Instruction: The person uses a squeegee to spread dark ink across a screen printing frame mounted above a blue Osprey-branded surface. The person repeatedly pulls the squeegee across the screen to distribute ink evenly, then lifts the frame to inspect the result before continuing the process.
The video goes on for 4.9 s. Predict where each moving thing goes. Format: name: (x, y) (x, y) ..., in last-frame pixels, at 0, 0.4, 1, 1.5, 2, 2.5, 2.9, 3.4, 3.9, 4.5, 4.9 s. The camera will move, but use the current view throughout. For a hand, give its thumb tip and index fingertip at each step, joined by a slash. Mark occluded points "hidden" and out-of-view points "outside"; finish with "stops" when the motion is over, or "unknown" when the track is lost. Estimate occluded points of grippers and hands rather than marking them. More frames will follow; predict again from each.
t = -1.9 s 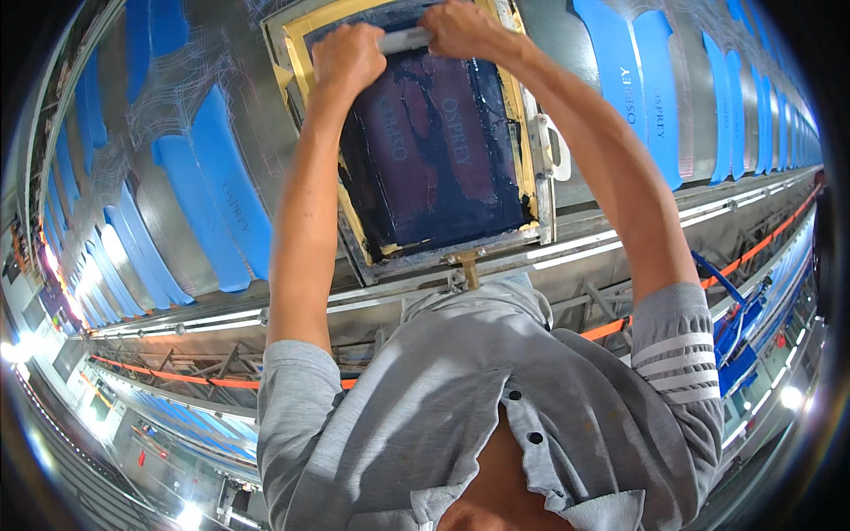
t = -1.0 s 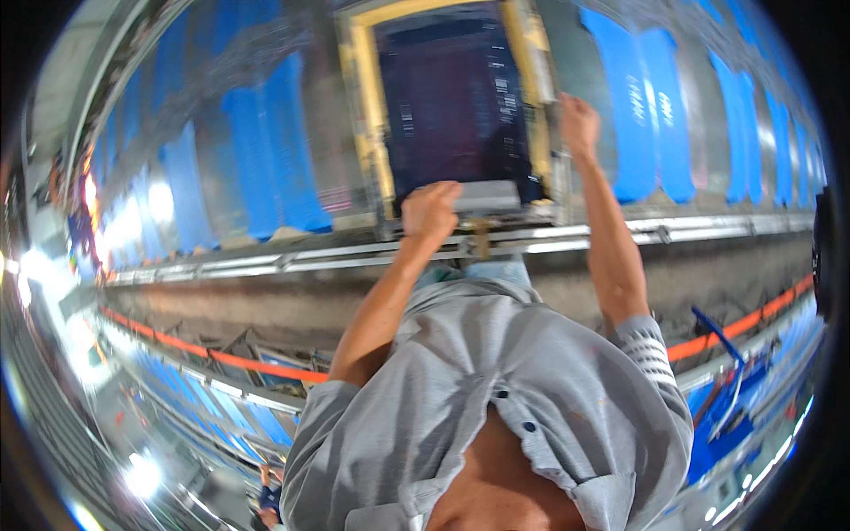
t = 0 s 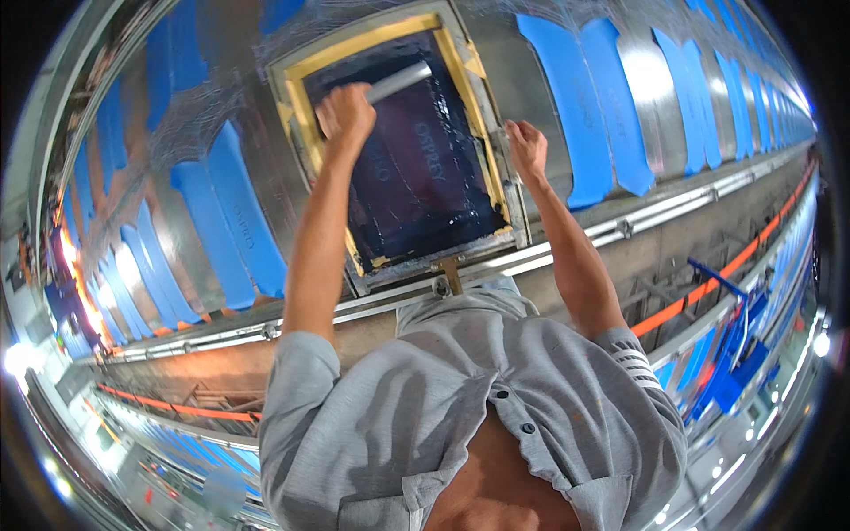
metal-handled squeegee: (376, 92) (467, 189) (434, 253) (391, 98) (398, 147) (384, 117) (410, 185) (381, 97) (424, 234) (422, 223) (430, 248)
left hand: (356, 97)/(365, 87) (452, 174)/(461, 175) (414, 262)/(423, 243) (367, 109)/(375, 96) (375, 147)/(382, 145) (358, 122)/(365, 118) (389, 189)/(396, 187) (361, 101)/(365, 93) (408, 242)/(414, 227) (412, 230)/(422, 211) (424, 254)/(429, 237)
right hand: (508, 121)/(510, 130) (507, 118)/(509, 126) (499, 115)/(499, 121) (512, 115)/(520, 108) (424, 143)/(419, 140) (413, 111)/(409, 106) (434, 183)/(430, 177) (410, 90)/(406, 86) (445, 231)/(442, 224) (504, 114)/(501, 109) (506, 112)/(501, 110)

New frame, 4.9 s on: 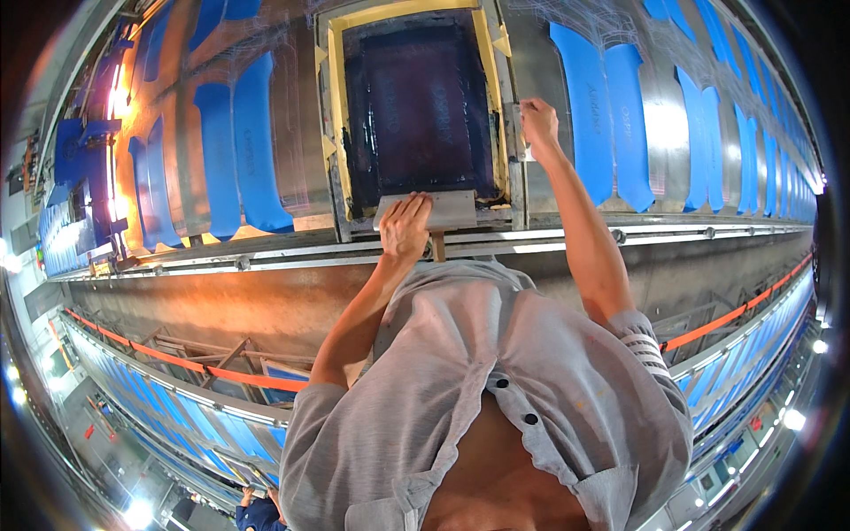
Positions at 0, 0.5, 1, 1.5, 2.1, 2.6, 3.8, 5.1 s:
metal-handled squeegee: (426, 211) (411, 54) (405, 96) (400, 114) (251, 174) (219, 389) (164, 392) (137, 337)
yellow-taped screen printing frame: (420, 112) (420, 112) (432, 104) (461, 99) (328, 78) (208, 301) (124, 325) (134, 284)
left hand: (419, 216)/(427, 199) (401, 54)/(414, 44) (420, 102)/(396, 100) (400, 111)/(375, 99) (243, 172)/(243, 171) (202, 389)/(215, 376) (165, 392)/(161, 391) (128, 338)/(140, 329)
right hand: (523, 104)/(519, 102) (523, 114)/(525, 114) (539, 125)/(542, 113) (578, 146)/(583, 141) (482, 45)/(496, 48) (229, 199)/(235, 183) (109, 280)/(109, 269) (149, 241)/(149, 230)

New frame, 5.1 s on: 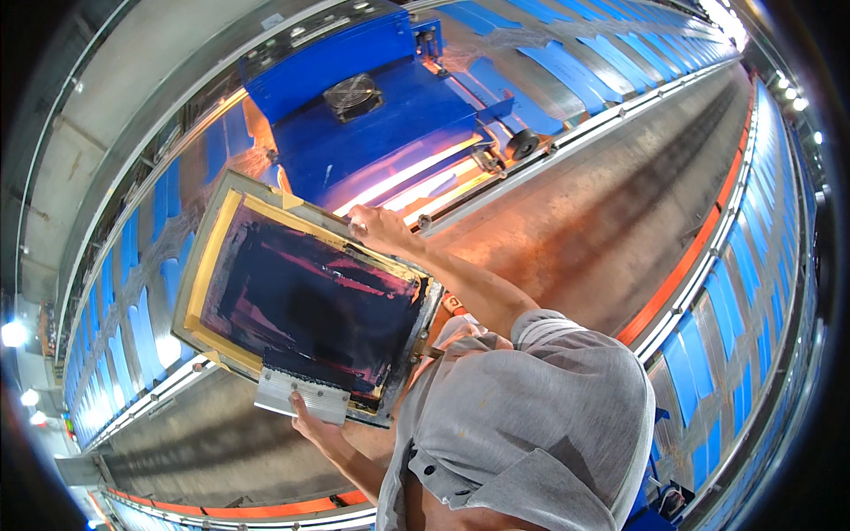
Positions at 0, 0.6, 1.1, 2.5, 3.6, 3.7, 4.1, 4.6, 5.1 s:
metal-handled squeegee: (303, 393) (304, 380) (302, 373) (304, 287) (390, 292) (386, 287) (328, 205) (317, 191) (376, 282)
yellow-taped screen printing frame: (312, 301) (306, 295) (308, 291) (351, 237) (352, 241) (351, 239) (354, 246) (334, 239) (334, 239)
left hand: (294, 392)/(300, 386) (293, 381)/(299, 374) (293, 370)/(300, 366) (298, 281)/(301, 285) (385, 295)/(385, 281) (382, 291)/(382, 277) (324, 209)/(328, 204) (308, 202)/(310, 192) (363, 287)/(367, 279)
right hand: (355, 227)/(354, 215) (338, 222)/(335, 211) (344, 221)/(341, 210) (399, 183)/(407, 181) (407, 193)/(419, 194) (407, 193)/(419, 194) (413, 193)/(420, 195) (331, 182)/(325, 177) (391, 267)/(384, 264)

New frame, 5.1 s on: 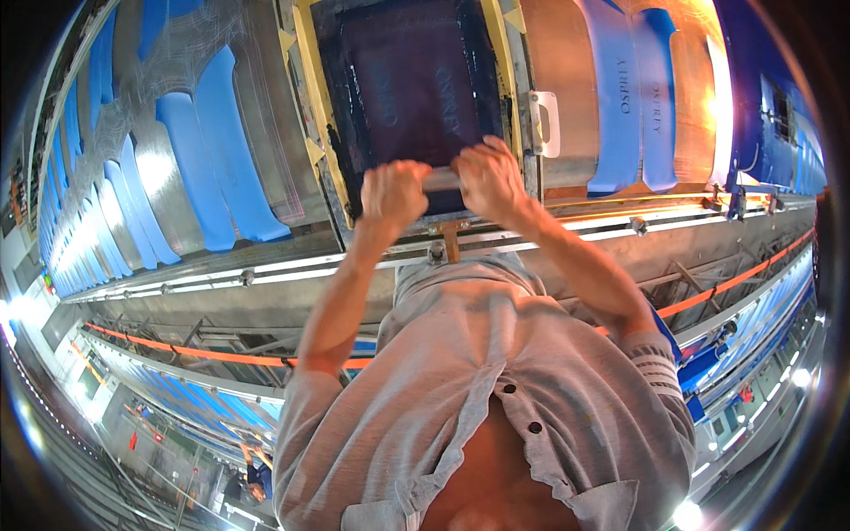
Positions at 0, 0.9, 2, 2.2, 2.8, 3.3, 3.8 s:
metal-handled squeegee: (436, 181) (414, 86) (428, 204) (351, 213) (243, 237) (234, 247) (215, 253)
yellow-taped screen printing frame: (414, 100) (414, 100) (407, 106) (315, 126) (209, 164) (226, 157) (245, 142)
left hand: (413, 176)/(423, 165) (389, 94)/(398, 85) (402, 208)/(416, 194) (332, 220)/(341, 205) (226, 238)/(234, 225) (218, 256)/(226, 239) (217, 253)/(213, 240)
right hand: (466, 173)/(460, 165) (451, 85)/(447, 79) (546, 82)/(543, 92) (463, 91)/(461, 98) (296, 138)/(305, 145) (275, 157)/(284, 166) (263, 175)/(276, 150)

